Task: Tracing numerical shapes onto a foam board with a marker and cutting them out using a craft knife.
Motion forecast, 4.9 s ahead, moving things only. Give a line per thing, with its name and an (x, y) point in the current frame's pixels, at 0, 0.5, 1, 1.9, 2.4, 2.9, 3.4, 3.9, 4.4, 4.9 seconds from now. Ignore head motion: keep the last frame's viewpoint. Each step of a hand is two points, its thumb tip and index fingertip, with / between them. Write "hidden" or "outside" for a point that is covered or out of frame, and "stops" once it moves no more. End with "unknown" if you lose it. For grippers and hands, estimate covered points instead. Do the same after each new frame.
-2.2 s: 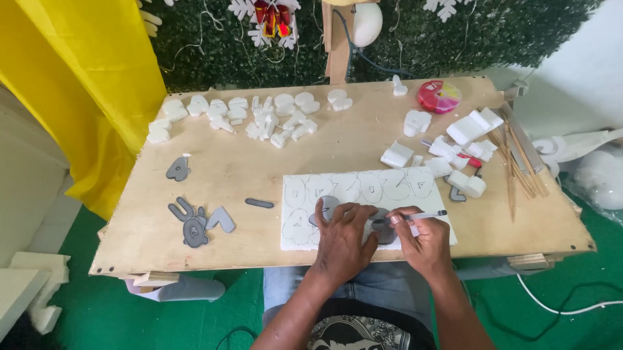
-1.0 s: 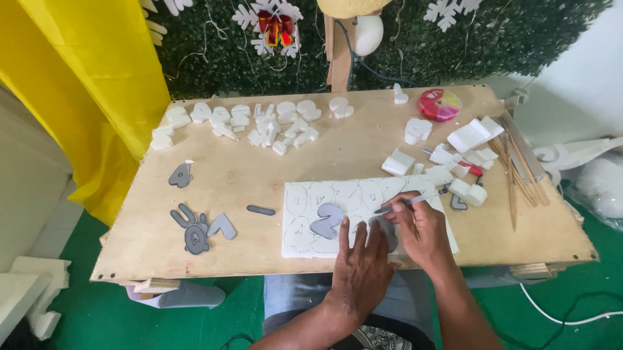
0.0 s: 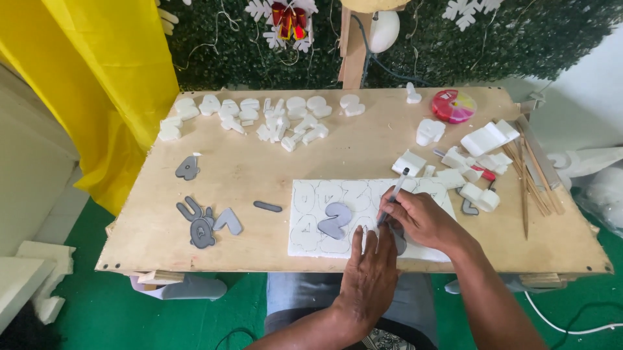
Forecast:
pen: (393, 195) (392, 193) (388, 187) (393, 182) (434, 186) (447, 204) (446, 206) (445, 206) (449, 205) (450, 205)
gray number 3 template: (393, 236) (394, 236) (395, 236) (394, 236) (392, 236) (352, 218) (352, 213) stops
left hand: (399, 270)/(390, 231) (398, 270)/(390, 232) (396, 267)/(391, 232) (393, 265)/(390, 233) (397, 269)/(389, 232) (354, 236)/(349, 215) (330, 223)/(339, 204) (324, 224)/(337, 204) (315, 218)/(327, 196) (312, 214)/(323, 191)
right hand: (384, 205)/(382, 213) (382, 203)/(382, 212) (380, 199)/(383, 209) (386, 192)/(388, 201) (423, 193)/(418, 200) (434, 208)/(424, 208) (433, 210)/(425, 210) (431, 209)/(423, 210) (437, 207)/(427, 208) (437, 207)/(427, 209)

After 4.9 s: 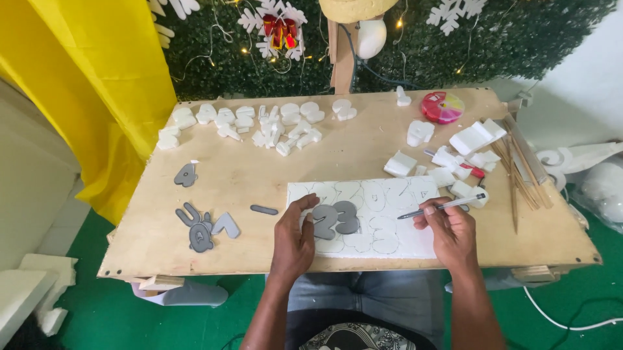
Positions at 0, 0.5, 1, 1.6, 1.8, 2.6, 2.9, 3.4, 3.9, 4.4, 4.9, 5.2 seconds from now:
pen: (442, 206) (443, 207) (445, 207) (446, 206) (446, 209) (439, 211) (437, 210) (435, 235) (412, 238) (416, 240) stops
gray number 3 template: (347, 217) (347, 217) (347, 217) (347, 217) (347, 217) (350, 218) (351, 219) (348, 219) (327, 222) (329, 228) stops
gray number 2 template: (323, 222) (326, 220) (319, 226) (320, 225) (320, 220) (407, 221) (411, 218) (413, 230) (395, 233) (398, 238) (398, 237) (401, 233)
white foam board with traced outlines: (366, 218) (366, 218) (366, 218) (366, 218) (366, 218) (366, 218) (366, 218) (366, 219) (349, 221) (347, 224) stops
left hand: (306, 219)/(316, 196) (333, 229)/(325, 192) (313, 221)/(312, 196) (305, 213)/(302, 201) (304, 208)/(302, 203) (377, 208)/(374, 198) (351, 230)/(352, 224) (349, 232)/(348, 225) (330, 236)/(327, 229) (316, 236)/(322, 214) (318, 238)/(315, 208) (325, 239)/(317, 210)
right hand: (429, 209)/(420, 211) (433, 208)/(423, 210) (433, 208)/(423, 210) (434, 208)/(424, 209) (432, 210)/(421, 208) (417, 217)/(421, 201) (416, 218)/(416, 201) (423, 243)/(417, 219) (397, 244)/(398, 228) (396, 260)/(398, 230) (397, 259)/(398, 231) (404, 248)/(403, 231)

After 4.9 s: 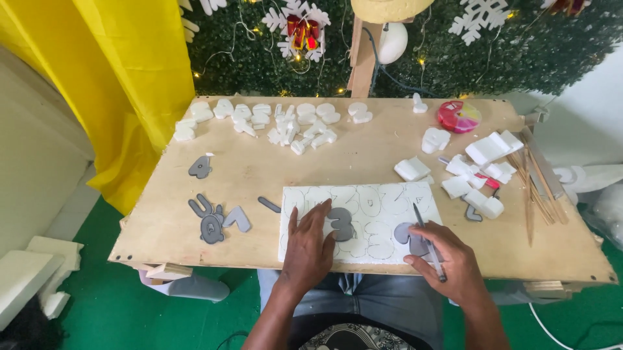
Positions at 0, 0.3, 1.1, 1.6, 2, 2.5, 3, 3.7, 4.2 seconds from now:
gray number 3 template: (341, 225) (343, 225) (342, 225) (356, 224) (355, 224) (349, 206) stops
gray number 2 template: (410, 238) (413, 234) (413, 231) (407, 227) (413, 218) stops
left hand: (330, 233)/(329, 204) (336, 235)/(331, 206) (339, 234)/(331, 207) (350, 237)/(348, 213) (345, 242)/(351, 226) (265, 210)/(270, 193) (194, 224)/(199, 207) (207, 223)/(196, 209) (208, 223)/(201, 210)
right hand: (408, 259)/(410, 232) (415, 249)/(416, 232) (420, 242)/(417, 230) (410, 247)/(410, 227) (416, 241)/(415, 218) (415, 241)/(414, 216) (419, 240)/(415, 216) (423, 237)/(420, 217) (424, 237)/(421, 218)

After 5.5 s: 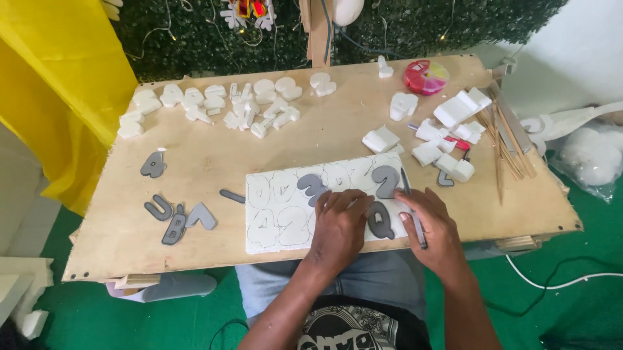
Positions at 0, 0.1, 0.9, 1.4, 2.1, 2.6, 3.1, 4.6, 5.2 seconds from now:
pen: (413, 207) (416, 212) (399, 220) (401, 219) (403, 217) (402, 216) (404, 204) stops
left hand: (362, 210)/(371, 202) (353, 206)/(365, 197) (343, 219)/(367, 199) (341, 219)/(365, 198) (341, 215)/(355, 185) (369, 225)/(370, 205) stops
right hand: (401, 215)/(394, 195) (401, 220)/(395, 201) (383, 230)/(379, 211) (388, 226)/(379, 209) (388, 225)/(381, 208) (388, 224)/(382, 209) (396, 208)/(386, 191) (387, 225)/(384, 200) (388, 225)/(385, 201)

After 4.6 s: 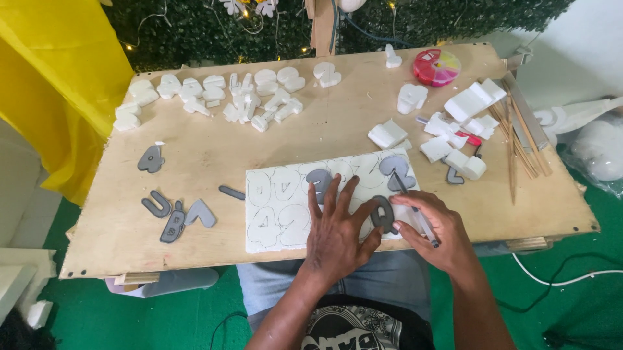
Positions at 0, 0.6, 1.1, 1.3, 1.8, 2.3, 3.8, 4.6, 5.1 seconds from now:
pen: (416, 207) (416, 207) (424, 206) (441, 207) (453, 211) (385, 189) hidden (139, 175) (450, 245)
dark gray letter Q template: (384, 214) (384, 214) (384, 214) (385, 214) (386, 214) (389, 221) stops
gray number 4 template: (150, 159) (150, 159) (150, 159) (150, 159) (150, 159) (150, 159) (151, 176) (129, 166) (423, 212)
left hand: (378, 230)/(376, 206) (378, 230)/(377, 206) (379, 230)/(375, 206) (378, 229)/(376, 205) (379, 229)/(376, 205) (388, 233)/(381, 204) (326, 198)/(315, 165) (338, 216)/(326, 173) (387, 241)/(384, 213)
right hand: (395, 225)/(392, 199) (396, 225)/(393, 199) (408, 218)/(400, 197) (430, 209)/(419, 196) (438, 212)/(428, 198) (368, 193)/(359, 179) (163, 194)/(160, 180) (158, 160)/(149, 159) (449, 222)/(439, 218)

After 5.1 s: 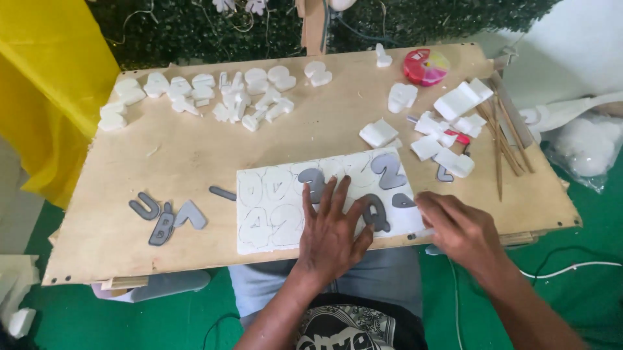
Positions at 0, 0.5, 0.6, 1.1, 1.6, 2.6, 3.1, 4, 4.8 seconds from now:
pen: (428, 231) (448, 248) (456, 243) (437, 250) (435, 251) (433, 260) (436, 258) stops
right hand: (428, 209)/(418, 206) (431, 227)/(422, 221) (446, 219)/(435, 216) (419, 235)/(412, 219) (418, 237)/(412, 218) (420, 240)/(410, 225) (420, 239)/(413, 223) stops

